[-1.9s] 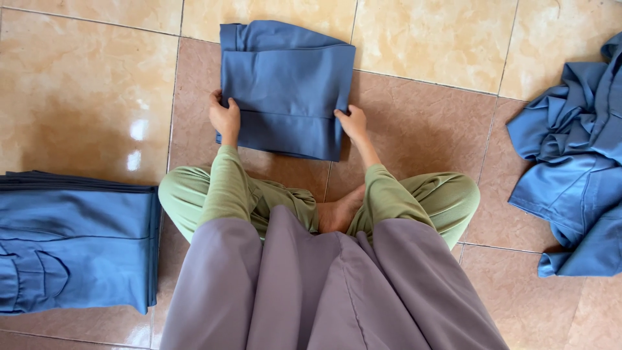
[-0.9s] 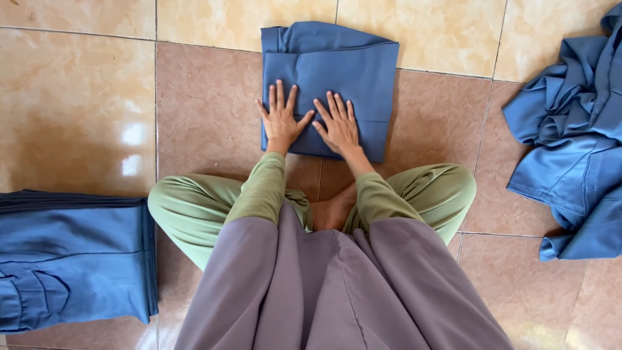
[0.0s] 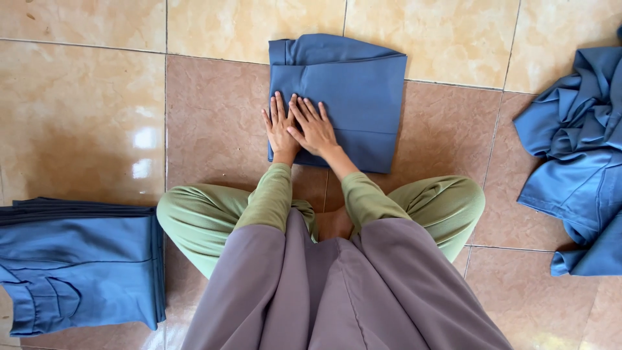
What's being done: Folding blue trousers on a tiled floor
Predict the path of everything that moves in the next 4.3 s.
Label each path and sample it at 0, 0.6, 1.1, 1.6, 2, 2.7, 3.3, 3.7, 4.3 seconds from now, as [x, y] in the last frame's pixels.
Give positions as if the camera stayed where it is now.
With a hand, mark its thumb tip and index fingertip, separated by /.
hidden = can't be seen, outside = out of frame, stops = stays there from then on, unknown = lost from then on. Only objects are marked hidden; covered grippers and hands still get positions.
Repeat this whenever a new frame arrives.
blue trousers: [336, 102] [336, 102] [334, 109] [353, 71] [354, 65] [328, 97] stops
right hand: [288, 129]/[291, 103] [372, 103]/[388, 81] [372, 114]/[398, 97] [402, 58]/[402, 47] [343, 109]/[317, 99] [310, 159]/[308, 143] [330, 125]/[346, 102] [371, 111]/[390, 91] [332, 99]/[337, 75]

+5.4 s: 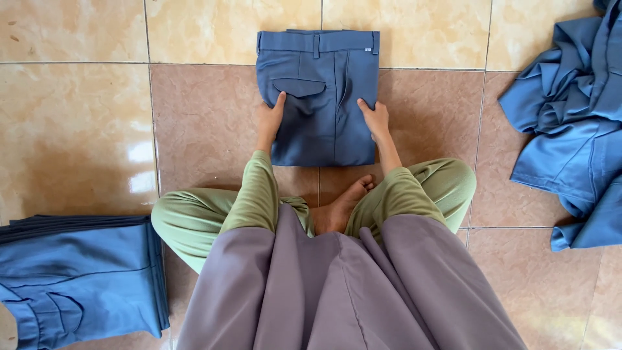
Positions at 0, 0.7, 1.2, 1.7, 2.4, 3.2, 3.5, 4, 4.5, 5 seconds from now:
blue trousers: [319, 97] [323, 112] [301, 102] [191, 126] [68, 317] [126, 300] [124, 297] [117, 293] stops
left hand: [282, 93]/[277, 106] [297, 116]/[283, 115] [266, 114]/[258, 112] [136, 172]/[142, 173] outside outside outside [110, 335]/outside [116, 323]/[98, 342] [115, 322]/[95, 341]
right hand: [357, 101]/[364, 104] [364, 104]/[368, 101] [347, 93]/[350, 92] [233, 101]/[235, 91] [47, 299]/[50, 293] [121, 280]/[119, 274] [106, 286]/[102, 283] [100, 322]/[63, 326] [123, 324]/[93, 323] [122, 322]/[93, 318]

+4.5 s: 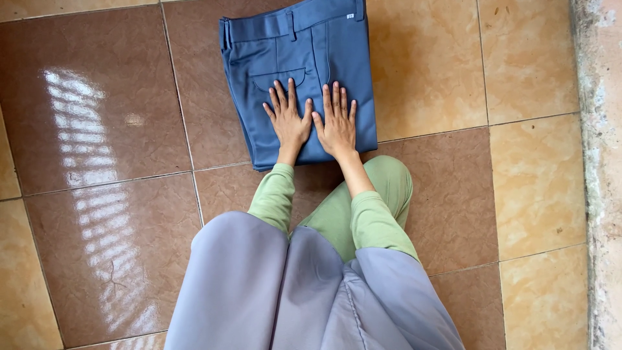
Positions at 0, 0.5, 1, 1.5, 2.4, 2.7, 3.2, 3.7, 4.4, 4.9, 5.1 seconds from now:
left hand: [311, 101]/[291, 80] [314, 100]/[293, 78] [371, 93]/[353, 64] [504, 158]/[505, 123] [549, 336]/[568, 312] outside/[561, 349] outside outside outside outside outside
right hand: [314, 111]/[325, 86] [317, 112]/[331, 87] [361, 118]/[382, 92] [477, 164]/[511, 147] [532, 329]/[564, 336] outside outside outside outside outside outside

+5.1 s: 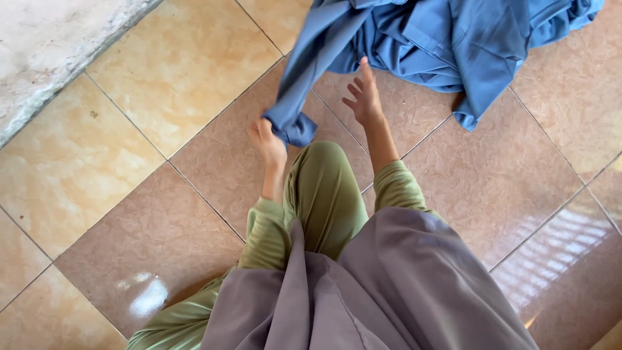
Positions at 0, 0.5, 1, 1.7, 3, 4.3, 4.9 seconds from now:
blue trousers: [316, 49] [284, 87] [253, 113] [193, 160] [162, 215] outside outside
left hand: [265, 122]/[273, 118] [253, 111]/[239, 108] [221, 130]/[232, 128] [201, 145]/[207, 140] [161, 215]/[156, 216] [170, 245]/[155, 242] [150, 238]/[154, 235]
right hand: [367, 64]/[364, 65] [289, 99]/[288, 84] [294, 102]/[283, 114] [249, 122]/[248, 116] [230, 194]/[224, 175] [198, 244]/[169, 245] [181, 264]/[187, 260]

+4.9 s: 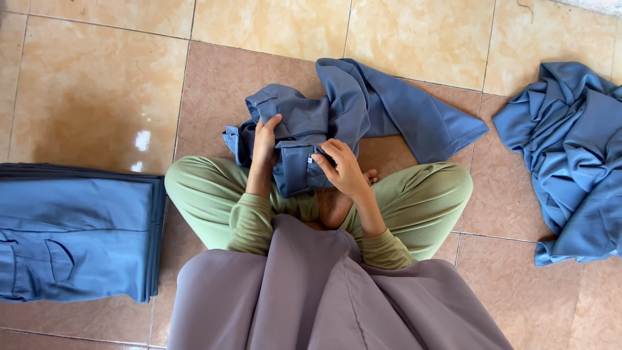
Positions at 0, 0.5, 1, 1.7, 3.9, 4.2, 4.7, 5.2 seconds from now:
blue trousers: [326, 122] [326, 121] [324, 123] [326, 127] [476, 45] [344, 84] [341, 77] [333, 86]
left hand: [278, 111]/[267, 110] [304, 130]/[306, 116] [317, 137]/[293, 157] [303, 146]/[314, 143] unknown
right hand: [313, 154]/[316, 155] [331, 127]/[333, 109] [345, 129]/[334, 116] [338, 137]/[328, 101] [516, 47]/[542, 27] [360, 130]/[355, 121] [345, 125]/[344, 116] [373, 141]/[379, 130]

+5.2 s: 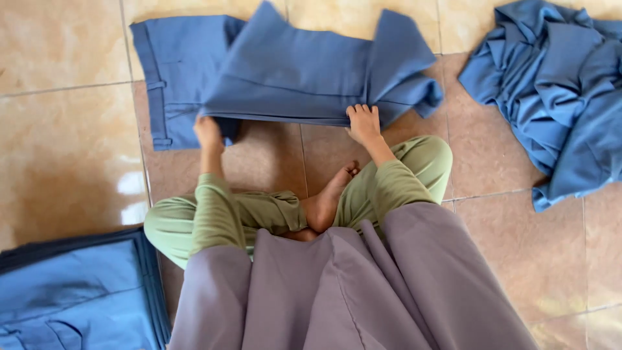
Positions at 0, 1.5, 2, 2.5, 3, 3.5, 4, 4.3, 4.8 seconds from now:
blue trousers: [292, 83] [241, 67] [248, 87] [251, 88] [250, 86] [254, 91] [250, 79] [255, 98] [251, 102]
left hand: [207, 114]/[206, 111] [135, 123]/[144, 113] [201, 140]/[185, 107] [259, 78]/[226, 66] [274, 135]/[284, 127] [285, 156]/[282, 132] [260, 125]/[254, 116] [254, 130]/[242, 132] [242, 126]/[235, 116]
right hand: [347, 127]/[350, 115] [433, 19]/outside [391, 107]/[386, 102] [359, 107]/[361, 84] [353, 65]/[358, 66] [293, 79]/[307, 62] [369, 10]/[365, 3] [388, 91]/[391, 91] [371, 118]/[376, 113]

